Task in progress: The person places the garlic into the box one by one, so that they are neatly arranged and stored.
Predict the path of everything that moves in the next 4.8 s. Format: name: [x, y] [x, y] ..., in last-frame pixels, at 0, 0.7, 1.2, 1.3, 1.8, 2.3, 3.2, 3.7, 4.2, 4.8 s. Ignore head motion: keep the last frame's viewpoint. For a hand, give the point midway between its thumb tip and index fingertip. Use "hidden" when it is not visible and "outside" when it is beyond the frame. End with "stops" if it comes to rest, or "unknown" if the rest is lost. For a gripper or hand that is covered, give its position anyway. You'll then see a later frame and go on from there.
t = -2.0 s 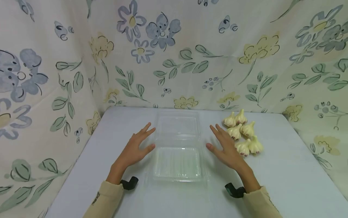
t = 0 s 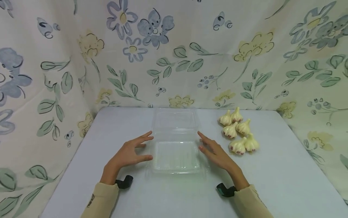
garlic bulb: [251, 144] [251, 144] [251, 144] [251, 144] [251, 144] [251, 144] [251, 142] [251, 142] [254, 139] [255, 131]
right hand: [199, 140] [212, 134] [237, 131] [241, 131] [251, 134] [252, 139] [250, 142] [251, 141] [256, 138] [258, 129]

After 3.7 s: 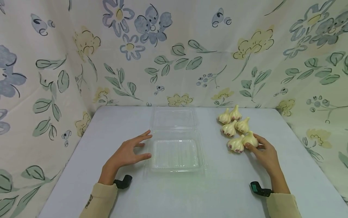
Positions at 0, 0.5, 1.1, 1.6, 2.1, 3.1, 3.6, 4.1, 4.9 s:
garlic bulb: [250, 140] [253, 138] [255, 129] [240, 126] [224, 128] [201, 133] [192, 137] [187, 137] [176, 140]
right hand: [250, 140] [255, 137] [257, 128] [242, 125] [226, 126] [202, 133] [192, 137] [187, 138] [175, 140]

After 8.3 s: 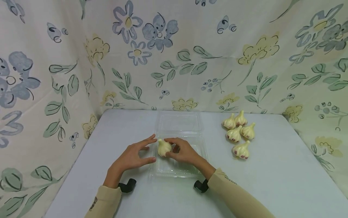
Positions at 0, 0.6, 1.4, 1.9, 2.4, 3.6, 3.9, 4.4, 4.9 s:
right hand: [164, 148] [164, 148] [172, 147] [190, 143] [215, 134] [247, 134] [248, 136] [244, 141] [244, 148]

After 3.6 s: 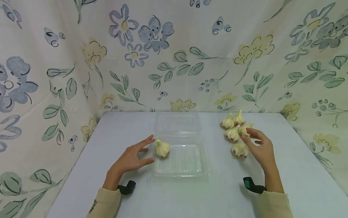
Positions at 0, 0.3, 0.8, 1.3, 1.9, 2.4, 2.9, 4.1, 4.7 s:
garlic bulb: [240, 150] [240, 150] [240, 150] [240, 149] [238, 149] [238, 148] [239, 144] [228, 139] [222, 138]
right hand: [245, 133] [246, 135] [243, 140] [242, 147] [239, 149] [240, 149] [240, 147] [231, 143] [223, 141]

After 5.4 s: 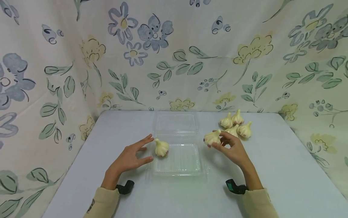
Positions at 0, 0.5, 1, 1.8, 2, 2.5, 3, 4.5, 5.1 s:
garlic bulb: [212, 139] [203, 140] [194, 143] [177, 150] [174, 150] [168, 153] [165, 157] [161, 163] [161, 162]
right hand: [213, 139] [203, 141] [194, 145] [176, 151] [173, 152] [167, 155] [163, 158] [159, 165] [159, 164]

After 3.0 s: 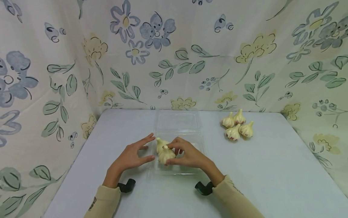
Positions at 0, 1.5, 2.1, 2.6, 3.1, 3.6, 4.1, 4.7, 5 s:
garlic bulb: [166, 156] [163, 161] stops
right hand: [164, 157] [161, 164] [161, 163] [161, 163] [163, 161] [175, 157] [188, 143] [199, 136] [211, 131]

